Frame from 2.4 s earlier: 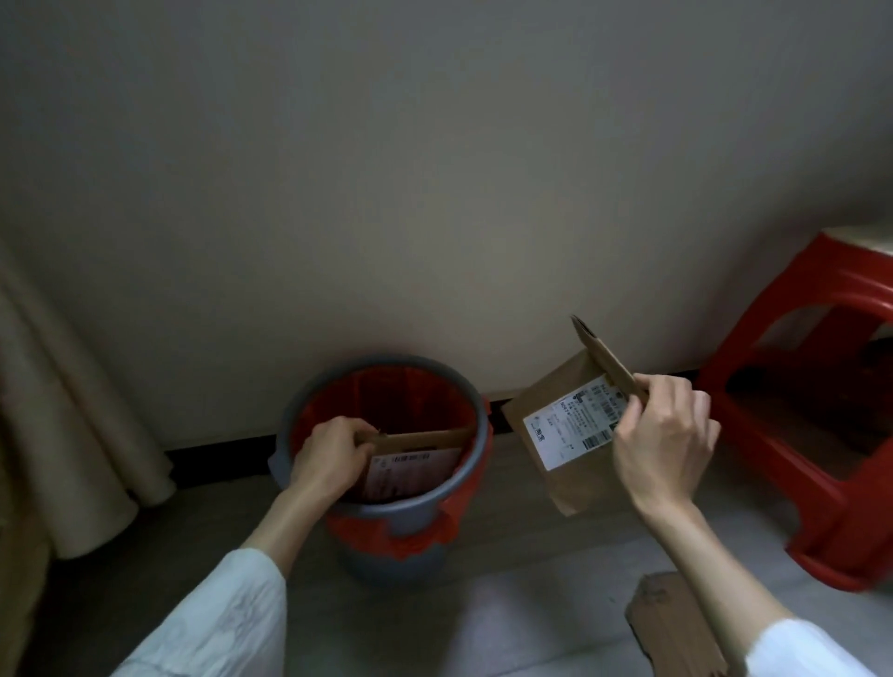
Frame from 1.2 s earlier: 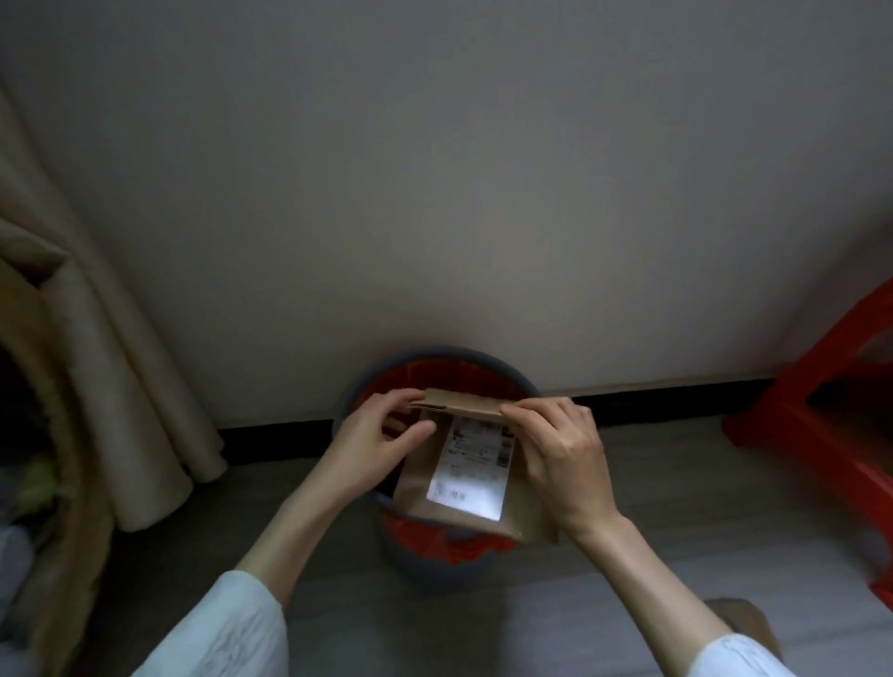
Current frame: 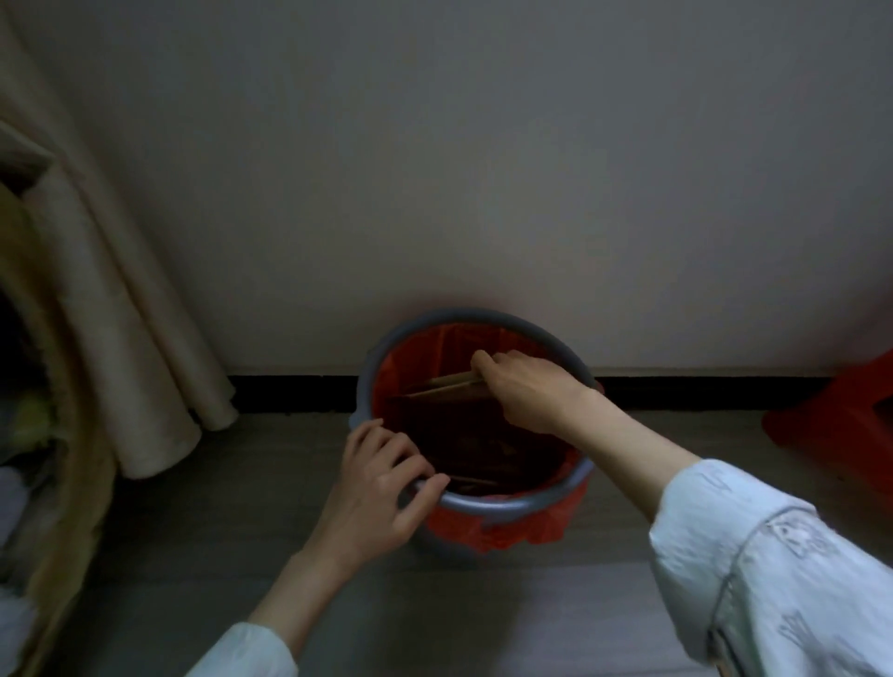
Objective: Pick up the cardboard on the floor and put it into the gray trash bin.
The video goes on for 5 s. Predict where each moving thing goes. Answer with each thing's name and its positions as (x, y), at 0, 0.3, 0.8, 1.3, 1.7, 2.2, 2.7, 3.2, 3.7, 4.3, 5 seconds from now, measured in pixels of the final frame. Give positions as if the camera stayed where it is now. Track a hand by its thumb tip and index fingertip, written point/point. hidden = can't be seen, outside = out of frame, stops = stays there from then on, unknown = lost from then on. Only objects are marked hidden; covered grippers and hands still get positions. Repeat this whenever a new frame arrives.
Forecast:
folded cardboard with white shipping label: (453, 408) (437, 430) (456, 440) (481, 457) stops
torn cardboard strip printed AM: outside outside outside outside outside outside outside outside outside (750, 403) (496, 405)
crumpled cardboard scrap: hidden hidden hidden hidden outside outside outside outside outside outside (704, 412)
left hand: (444, 467)/(429, 482) (442, 475)/(424, 482) (440, 478)/(425, 484) (439, 465)/(434, 464) (674, 575)/(690, 560) outside outside outside outside/(687, 658) (631, 383)/(630, 364) (455, 374)/(473, 366)
right hand: (498, 390)/(474, 358) (484, 418)/(466, 397) (486, 449)/(490, 433) (528, 431)/(514, 411) (796, 617)/(775, 567) outside outside outside outside (837, 509)/(830, 482) (669, 415)/(657, 388)

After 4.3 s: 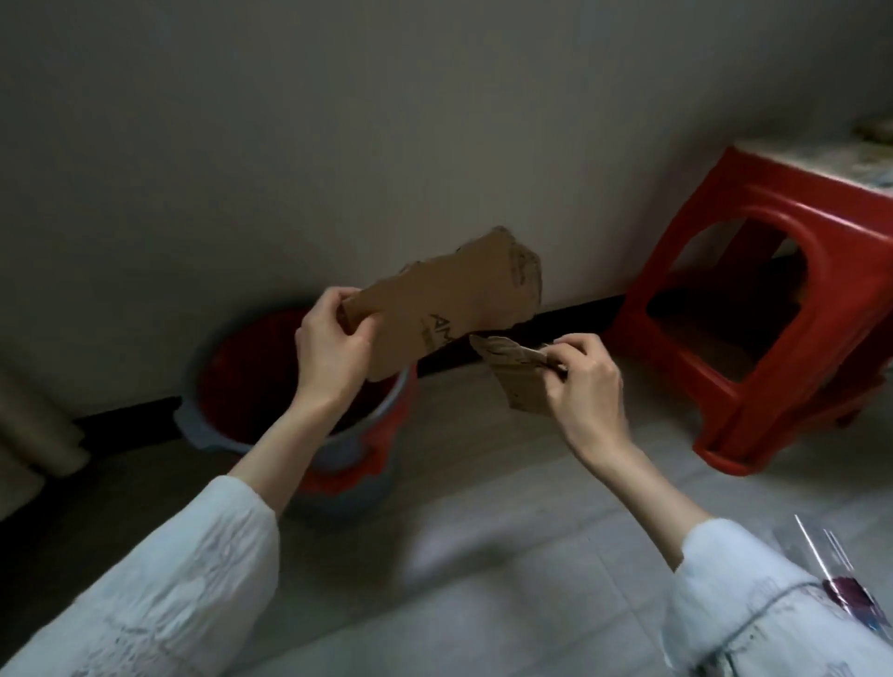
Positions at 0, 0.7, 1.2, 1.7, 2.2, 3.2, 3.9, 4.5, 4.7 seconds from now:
torn cardboard strip printed AM: (444, 303) (308, 366) (310, 383) (290, 400) (308, 388) hidden hidden hidden hidden
crumpled cardboard scrap: (516, 371) (311, 299) (259, 274) (281, 362) (263, 332) hidden hidden hidden hidden
small angular cardboard piece: outside outside outside outside outside outside outside (574, 555) (558, 484)
long ragged cardboard piece: outside outside outside outside outside outside outside outside (610, 532)
left hand: (377, 311)/(372, 297) (271, 347)/(290, 338) (273, 366)/(296, 364) (259, 379)/(280, 380) (259, 370)/(273, 371) (597, 641)/(612, 617) outside (578, 562)/(574, 543) (560, 477)/(561, 474)
right hand: (547, 368)/(542, 351) (424, 332)/(407, 312) (367, 301)/(356, 286) (333, 365)/(335, 364) (339, 351)/(321, 343) (695, 639)/(685, 610) outside (717, 611)/(712, 624) (657, 493)/(657, 499)

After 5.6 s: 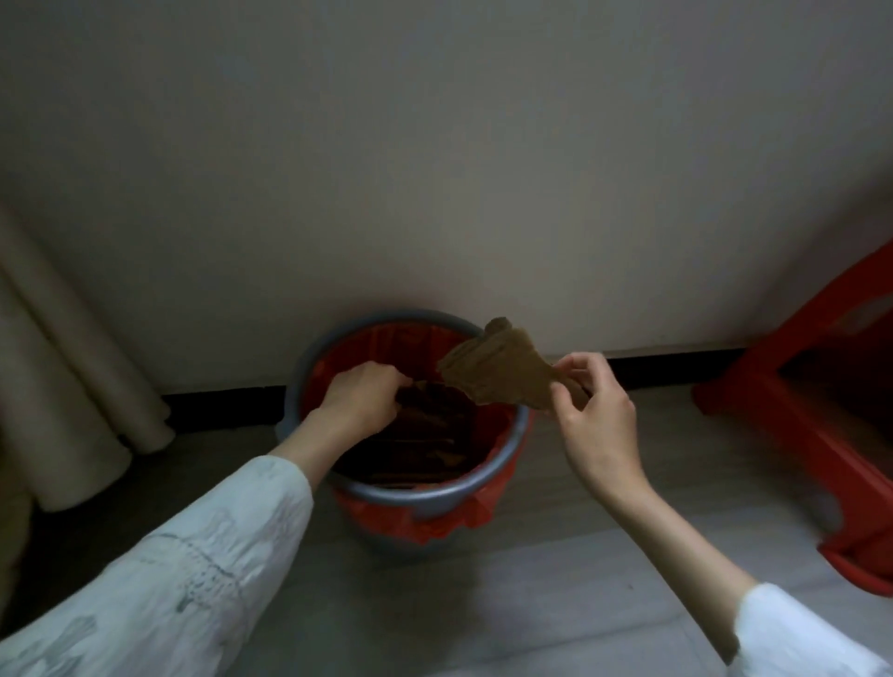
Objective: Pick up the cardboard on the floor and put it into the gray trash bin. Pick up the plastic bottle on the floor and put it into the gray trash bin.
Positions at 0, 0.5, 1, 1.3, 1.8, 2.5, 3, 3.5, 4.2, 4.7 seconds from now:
small angular cardboard piece: (419, 405) (383, 398) (383, 398) (383, 398) (383, 398) (383, 398) (383, 398) (383, 398) (383, 398) hidden
long ragged cardboard piece: (505, 368) (415, 411) (415, 417) (412, 422) (730, 494) stops
gray trash bin with red liner: (407, 426) (407, 426) (407, 426) (407, 426) (426, 432) (720, 495) (740, 494) stops
left hand: (395, 394)/(419, 376) (355, 425)/(346, 445) (354, 430)/(338, 460) (346, 426)/(340, 453) (402, 495)/(398, 482) (744, 573)/(731, 556) outside outside outside outside
right hand: (554, 381)/(549, 367) (440, 389)/(412, 382) (423, 396)/(426, 391) (417, 416)/(409, 409) (469, 492)/(452, 467) (829, 600)/(795, 563) outside outside outside outside

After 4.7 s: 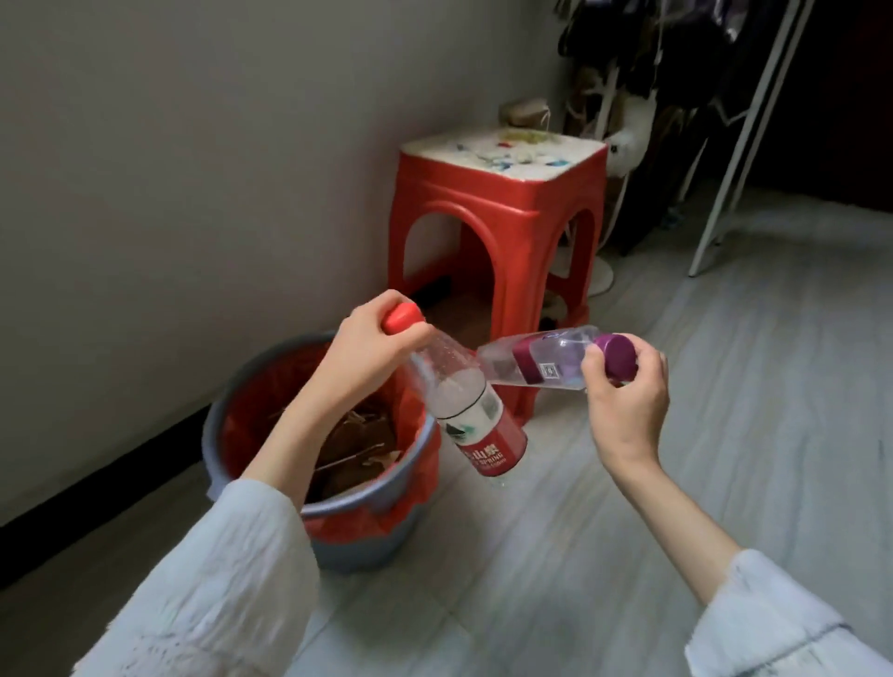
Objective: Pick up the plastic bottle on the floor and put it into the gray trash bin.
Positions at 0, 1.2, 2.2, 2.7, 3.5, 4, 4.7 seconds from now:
clear plastic bottle with purple cap: (553, 359) (374, 389) (366, 415) (376, 423) (371, 425) (371, 436) (365, 387)
clear plastic bottle with red cap: (463, 399) (242, 391) (276, 425) (263, 424) (304, 442) (313, 445) (318, 373)
left hand: (434, 329)/(426, 327) (259, 376)/(232, 373) (297, 419)/(290, 403) (281, 413)/(285, 394) (312, 450)/(320, 424) (306, 441)/(320, 426) (291, 423)/(303, 389)
right hand: (592, 347)/(610, 334) (371, 377)/(386, 359) (350, 409)/(353, 381) (369, 420)/(368, 390) (364, 428)/(365, 395) (363, 424)/(362, 397) (363, 412)/(363, 381)

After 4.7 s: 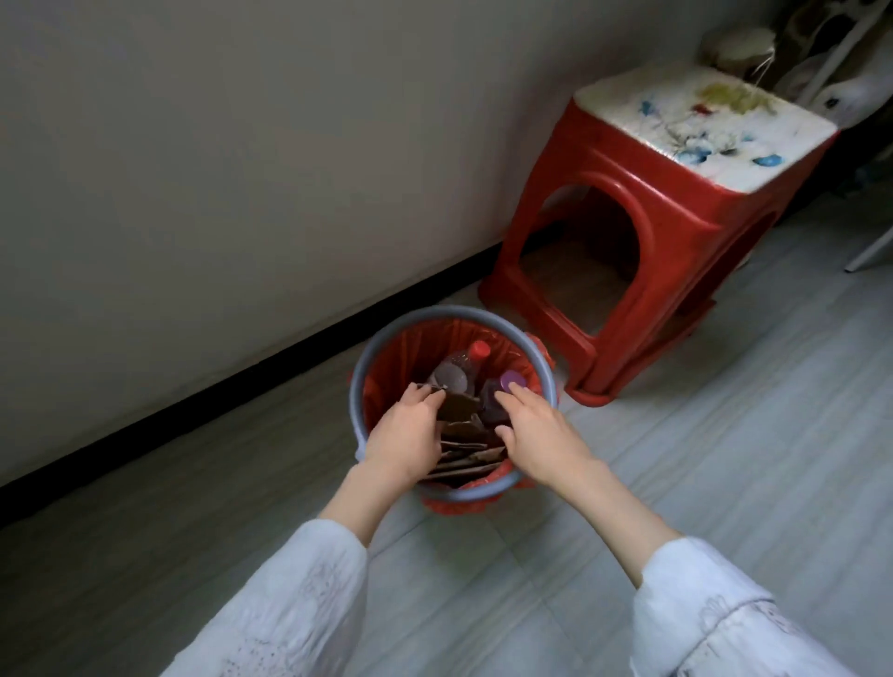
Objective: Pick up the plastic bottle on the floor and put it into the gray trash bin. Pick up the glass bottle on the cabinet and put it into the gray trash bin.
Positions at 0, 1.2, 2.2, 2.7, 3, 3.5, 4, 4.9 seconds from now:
dark green glass bottle: hidden hidden hidden hidden hidden hidden outside (425, 340)

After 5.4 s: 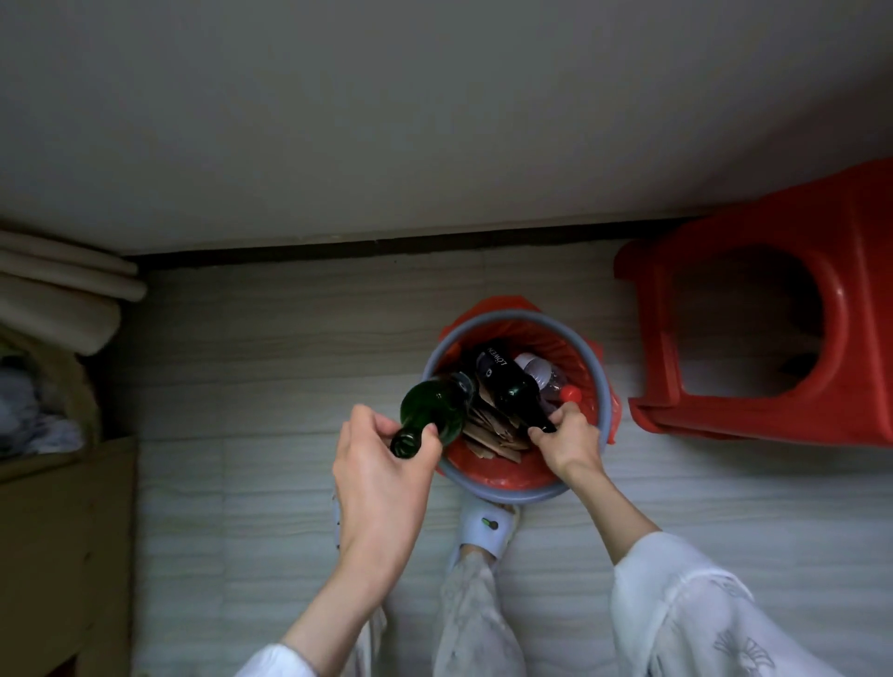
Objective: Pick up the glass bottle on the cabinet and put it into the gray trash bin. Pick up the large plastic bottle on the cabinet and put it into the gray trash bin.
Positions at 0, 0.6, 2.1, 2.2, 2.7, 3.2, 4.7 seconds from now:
green glass bottle: (435, 409) (469, 402) (430, 531) stops
dark green glass bottle: (512, 389) (525, 403) (513, 442) stops
left hand: (431, 419)/(399, 436) (483, 439)/(456, 429) unknown
right hand: (533, 426)/(551, 419) (552, 453)/(570, 448) unknown

